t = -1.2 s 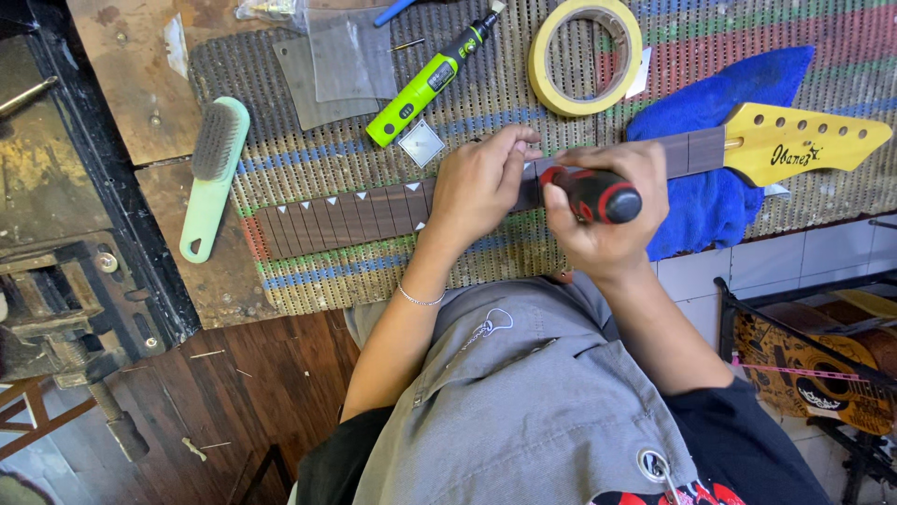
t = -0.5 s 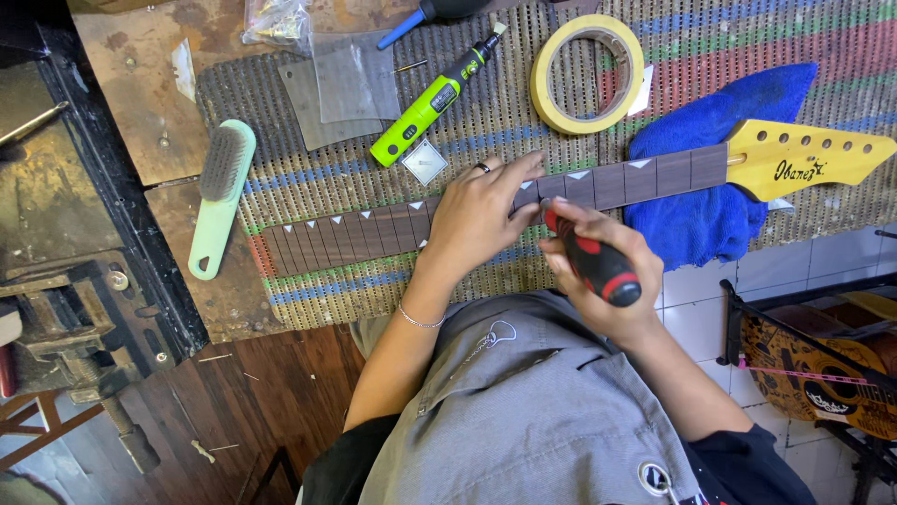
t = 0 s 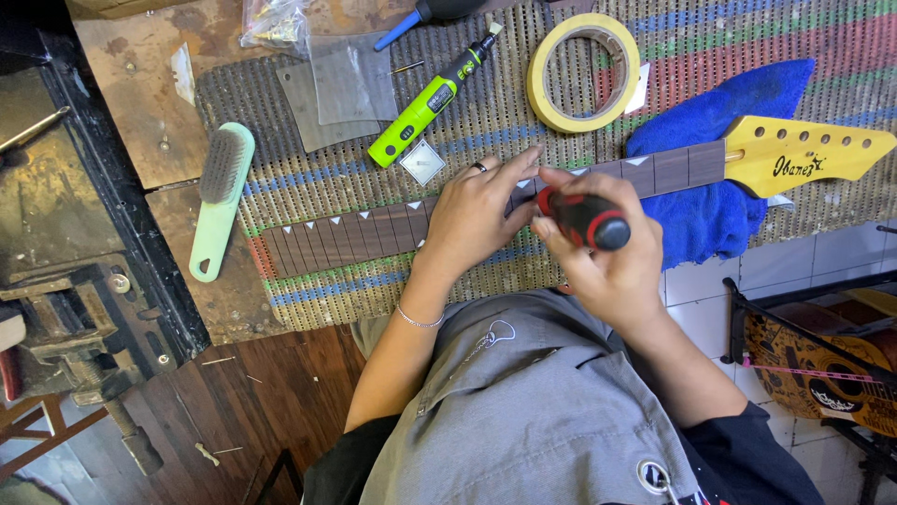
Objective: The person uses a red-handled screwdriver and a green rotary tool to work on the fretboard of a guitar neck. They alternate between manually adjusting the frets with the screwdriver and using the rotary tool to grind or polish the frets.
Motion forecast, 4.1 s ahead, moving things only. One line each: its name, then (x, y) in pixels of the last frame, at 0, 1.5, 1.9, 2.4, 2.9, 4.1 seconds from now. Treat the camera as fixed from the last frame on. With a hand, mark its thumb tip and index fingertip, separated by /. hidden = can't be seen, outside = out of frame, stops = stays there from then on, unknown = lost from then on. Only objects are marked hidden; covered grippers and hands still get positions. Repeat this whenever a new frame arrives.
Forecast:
red and black handled screwdriver: (576, 215) (591, 278) (655, 263) (621, 305) (604, 265) (583, 267)
left hand: (528, 213)/(533, 150) (536, 212)/(539, 155) (524, 157)/(522, 168) (540, 246)/(539, 235) (534, 233)/(529, 164) (531, 225)/(527, 168)
right hand: (538, 221)/(571, 193) (549, 262)/(564, 255) (618, 251)/(651, 252) (559, 302)/(587, 273) (553, 208)/(561, 207) (544, 209)/(546, 210)

